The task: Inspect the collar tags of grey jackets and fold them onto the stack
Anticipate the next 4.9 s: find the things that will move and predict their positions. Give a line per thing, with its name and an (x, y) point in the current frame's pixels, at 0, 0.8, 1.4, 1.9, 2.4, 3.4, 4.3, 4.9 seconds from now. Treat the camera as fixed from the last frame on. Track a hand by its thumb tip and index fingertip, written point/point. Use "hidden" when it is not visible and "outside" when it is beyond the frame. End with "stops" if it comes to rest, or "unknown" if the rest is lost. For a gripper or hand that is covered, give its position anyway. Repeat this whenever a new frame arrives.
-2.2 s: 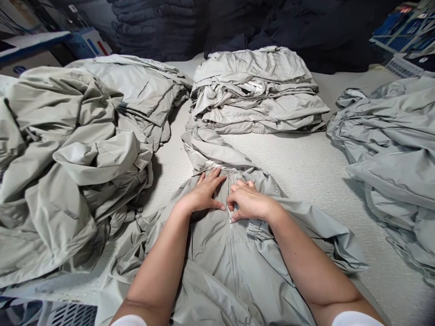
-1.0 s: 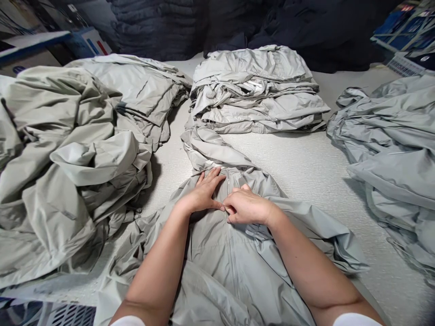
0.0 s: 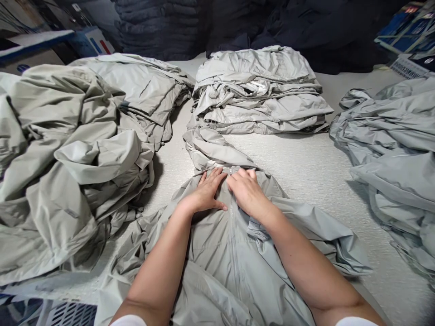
grey hooded jacket: (232, 258) (234, 252) (236, 237) (243, 260) hidden (245, 311) (245, 292) outside
left hand: (226, 210)/(228, 173) (232, 176)/(228, 160) (235, 162)/(233, 150) (239, 265)/(233, 230) (105, 269)/(161, 224) (147, 224)/(158, 229) (185, 299)/(191, 258) (87, 322)/(81, 283)
right hand: (231, 187)/(228, 190) (236, 157)/(232, 157) (239, 150)/(236, 149) (286, 188)/(285, 194) unknown

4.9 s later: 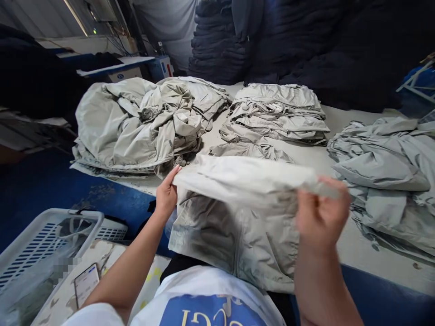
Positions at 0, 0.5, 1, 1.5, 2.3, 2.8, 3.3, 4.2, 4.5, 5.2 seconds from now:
grey hooded jacket: (241, 213) (248, 206) (247, 199) (248, 195) (245, 148) (184, 141) (146, 136) (149, 129) (152, 134) (132, 130)
grey hooded jacket: (160, 118) (160, 118) (160, 118) (160, 118) (160, 118) hidden hidden (205, 120) (207, 126) (261, 142)
left hand: (180, 181)/(179, 167) (206, 204)/(210, 198) (155, 223)/(161, 214) (183, 185)/(182, 174) (216, 119)/(222, 125) unknown
right hand: (298, 186)/(302, 174) (274, 191)/(276, 182) (267, 190)/(272, 181) (287, 185)/(297, 177) unknown

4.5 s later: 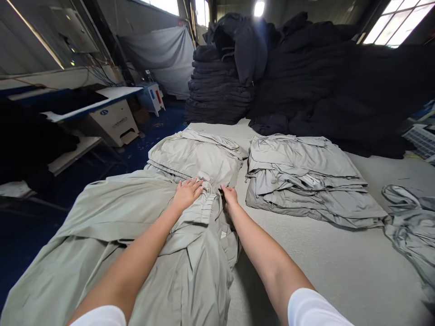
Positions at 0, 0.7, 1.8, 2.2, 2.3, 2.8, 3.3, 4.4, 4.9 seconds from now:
grey hooded jacket: (150, 249) (121, 255) stops
grey hooded jacket: (226, 217) (320, 271) outside outside outside outside outside outside outside
right hand: (219, 183)/(223, 186) outside outside outside outside outside outside outside outside

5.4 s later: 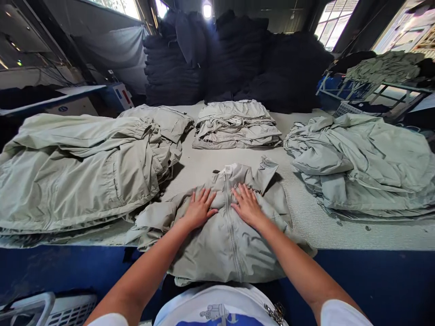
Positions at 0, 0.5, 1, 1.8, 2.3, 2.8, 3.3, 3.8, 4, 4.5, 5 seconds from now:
grey hooded jacket: (228, 226) (227, 232) (226, 240) (225, 227) (225, 228) (226, 227) (223, 214) (223, 210) (222, 210) (224, 211) (225, 218)
left hand: (215, 206)/(215, 193) (199, 196)/(196, 184) (204, 214)/(208, 200) (202, 215)/(200, 201) (216, 205)/(217, 193) (214, 179)/(218, 174) (216, 179)/(219, 178) (216, 179)/(216, 184) (214, 177)/(215, 182) (216, 179)/(212, 185) (212, 184)/(217, 179)
right hand: (234, 201)/(233, 190) (227, 191)/(220, 183) (230, 234)/(223, 223) (241, 215)/(238, 208) (227, 194)/(225, 187) (228, 175)/(222, 174) (218, 180)/(219, 181) (218, 182)/(220, 185) (219, 193)/(222, 195) (217, 184)/(214, 184) (228, 178)/(231, 181)

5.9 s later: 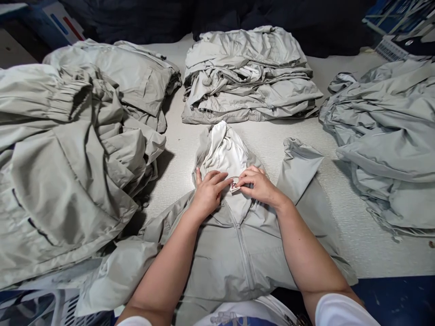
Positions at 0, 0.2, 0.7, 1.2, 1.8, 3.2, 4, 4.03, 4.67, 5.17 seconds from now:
grey hooded jacket: (240, 243) (240, 244) (240, 243) (240, 244) (236, 243) (234, 238) (233, 238) (233, 238) (238, 222) (237, 211)
left hand: (218, 187)/(233, 181) (216, 189)/(234, 185) (217, 190)/(234, 187) (217, 189)/(232, 187) (211, 194)/(211, 188) (238, 217)/(226, 188) (219, 237)/(213, 211) (214, 238)/(210, 213) (213, 174)/(209, 159) (226, 214)/(225, 193)
right hand: (239, 187)/(235, 189) (243, 185)/(234, 188) (239, 188)/(236, 189) (238, 187)/(237, 189) (235, 188)/(234, 188) (234, 202)/(235, 201) (244, 207)/(237, 193) (246, 215)/(238, 199) (246, 161)/(242, 152) (298, 151)/(303, 146)

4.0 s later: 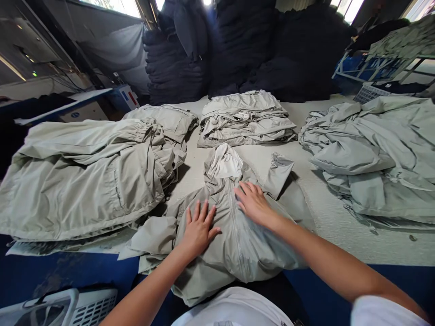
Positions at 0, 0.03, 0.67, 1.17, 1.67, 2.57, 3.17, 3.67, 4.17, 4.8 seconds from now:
grey hooded jacket: (230, 226) (230, 226) (236, 220) (236, 215) (236, 215) (236, 214) (238, 220) (242, 222) (241, 218) (244, 212)
left hand: (219, 226)/(215, 205) (215, 227)/(212, 207) (216, 179)/(214, 170) (225, 208)/(225, 193) (199, 182)/(208, 182) (218, 213)/(216, 198) (166, 201)/(169, 194) (201, 221)/(188, 192) (186, 213)/(192, 208) (187, 216)/(187, 212)
right hand: (238, 200)/(233, 191) (239, 207)/(234, 196) (241, 171)/(239, 165) (278, 163)/(282, 159) unknown

